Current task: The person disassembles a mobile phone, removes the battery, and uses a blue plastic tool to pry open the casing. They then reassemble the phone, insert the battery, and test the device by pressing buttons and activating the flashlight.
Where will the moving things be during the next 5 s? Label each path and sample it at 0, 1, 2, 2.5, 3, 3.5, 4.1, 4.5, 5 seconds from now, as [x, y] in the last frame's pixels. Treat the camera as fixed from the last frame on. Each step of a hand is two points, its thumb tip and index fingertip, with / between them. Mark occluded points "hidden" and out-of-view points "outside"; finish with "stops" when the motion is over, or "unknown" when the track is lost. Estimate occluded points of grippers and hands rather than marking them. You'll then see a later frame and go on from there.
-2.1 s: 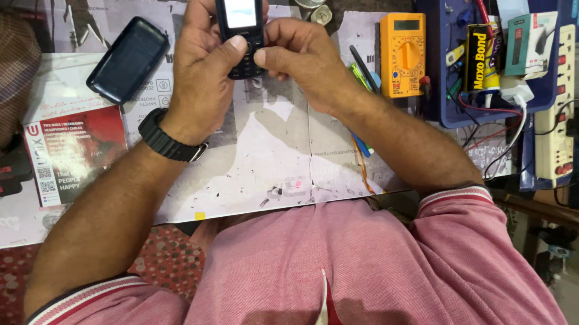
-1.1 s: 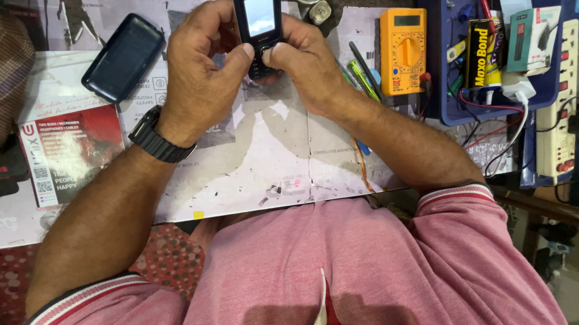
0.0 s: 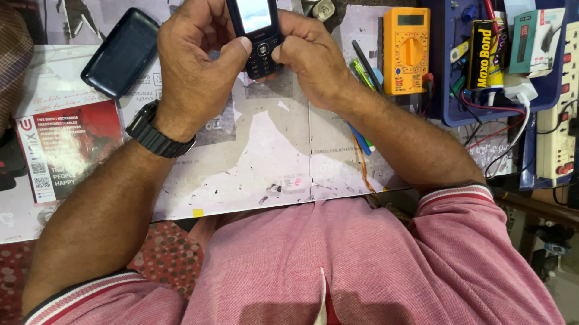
black keypad mobile phone: [257, 32] [261, 33] [266, 41] [266, 41] [266, 40] [266, 39] [265, 41] [262, 40] [255, 38]
left hand: [243, 42]/[235, 37] [247, 46]/[243, 32] [254, 56]/[247, 28] [257, 55]/[250, 29] [254, 55]/[248, 27] [256, 56]/[250, 30] [256, 57]/[248, 33] [257, 52]/[249, 28] [245, 50]/[237, 27]

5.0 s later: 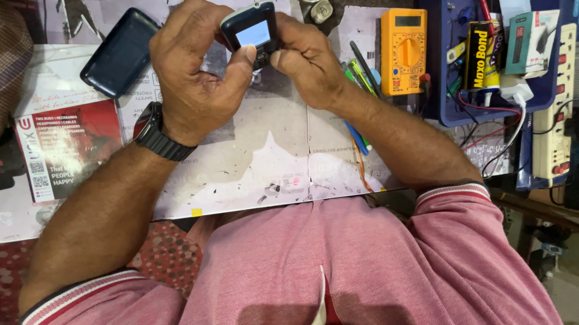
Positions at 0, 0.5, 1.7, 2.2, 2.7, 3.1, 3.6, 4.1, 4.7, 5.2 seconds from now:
black keypad mobile phone: [253, 38] [255, 39] [261, 43] [262, 46] [261, 46] [262, 46] [263, 47] [262, 47] [262, 41] [252, 38]
left hand: [244, 50]/[235, 27] [249, 50]/[239, 29] [251, 57]/[247, 35] [257, 57]/[245, 39] [256, 60]/[249, 35] [257, 59]/[249, 37] [258, 60]/[251, 36] [258, 60]/[251, 35] [255, 55]/[245, 31] [249, 48]/[235, 31]
right hand: [278, 60]/[252, 32] [281, 68]/[249, 37] [276, 66]/[258, 53] [273, 64]/[259, 51] [274, 64]/[259, 55] [278, 65]/[262, 57] [272, 65]/[263, 59] [271, 65]/[262, 58] [276, 66]/[256, 48] [284, 66]/[252, 44]

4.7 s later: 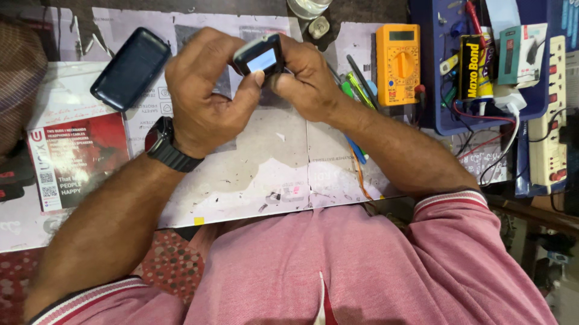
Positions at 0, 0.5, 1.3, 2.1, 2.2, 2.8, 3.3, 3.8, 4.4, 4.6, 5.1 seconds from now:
black keypad mobile phone: [261, 59] [251, 56] [244, 49] [247, 50] [247, 50] [248, 53] [249, 52] [248, 53] [246, 48] [248, 52] [254, 54]
left hand: [255, 72]/[244, 50] [249, 65]/[235, 51] [237, 50]/[223, 43] [241, 58]/[230, 41] [241, 58]/[231, 40] [242, 60]/[233, 45] [241, 61]/[234, 46] [243, 61]/[234, 45] [248, 62]/[235, 38] [248, 64]/[238, 42] [257, 68]/[247, 43]
right hand: [274, 81]/[256, 64] [282, 81]/[251, 61] [276, 89]/[248, 53] [279, 84]/[246, 48] [279, 85]/[247, 48] [280, 85]/[246, 52] [280, 85]/[247, 53] [280, 85]/[247, 56] [279, 86]/[251, 53] stops

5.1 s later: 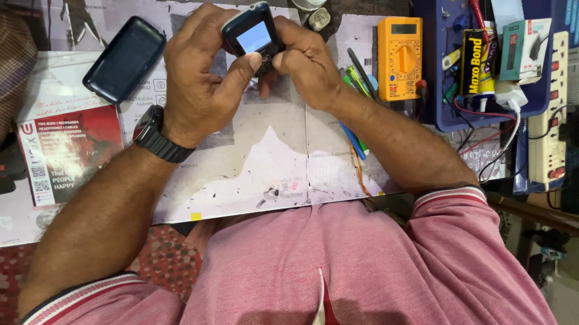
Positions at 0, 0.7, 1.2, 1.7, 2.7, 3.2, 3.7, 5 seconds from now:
black keypad mobile phone: [254, 41] [259, 44] [259, 41] [259, 43] [259, 45] [267, 55] [255, 40] [256, 34]
left hand: [258, 54]/[247, 27] [266, 59]/[253, 34] [263, 57]/[252, 30] [263, 59]/[256, 30] [263, 61]/[257, 31] [265, 68]/[260, 38] [254, 52]/[241, 23] [244, 38]/[238, 3]
right hand: [283, 61]/[253, 42] [273, 68]/[249, 39] [274, 64]/[251, 41] [275, 66]/[251, 45] [274, 67]/[250, 49] [277, 71]/[260, 67] [274, 75]/[250, 37] [276, 62]/[249, 31]

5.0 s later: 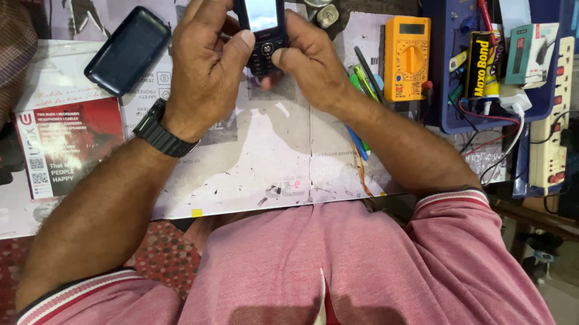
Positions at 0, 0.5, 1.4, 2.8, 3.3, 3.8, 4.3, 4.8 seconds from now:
black keypad mobile phone: [263, 29] [271, 32] [273, 37] [276, 56] stops
left hand: [251, 32]/outside [251, 48]/[250, 1] [260, 55]/[260, 21] [254, 66]/[264, 43] [255, 66]/[264, 46] [260, 65]/[266, 48] [261, 65]/[266, 47] [261, 64]/[268, 44]
right hand: [282, 58]/[255, 25] [280, 57]/[261, 39] [280, 59]/[261, 42] [257, 71]/[263, 31] [255, 77]/[258, 33] [259, 70]/[258, 36] [263, 60]/[259, 34] [260, 65]/[258, 35]

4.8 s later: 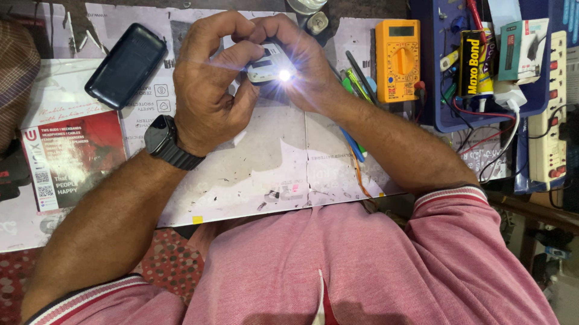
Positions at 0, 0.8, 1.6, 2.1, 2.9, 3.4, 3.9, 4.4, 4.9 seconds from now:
black keypad mobile phone: [269, 64] [268, 62] [267, 63] [244, 33] [250, 27] [247, 31] [263, 40] [268, 52] [253, 39]
left hand: [255, 71]/[261, 52] [257, 70]/[258, 53] [258, 70]/[259, 52] [229, 29]/[232, 20] [238, 37]/[231, 18] [236, 35]/[228, 32] [255, 55]/[242, 36] [265, 60]/[252, 37] [251, 45]/[237, 31]
right hand: [255, 72]/[252, 43] [252, 75]/[254, 47] [256, 72]/[252, 41] [261, 63]/[242, 48] [254, 77]/[250, 16] [249, 85]/[267, 1] [254, 71]/[248, 43] [255, 65]/[251, 40] [269, 66]/[260, 51]

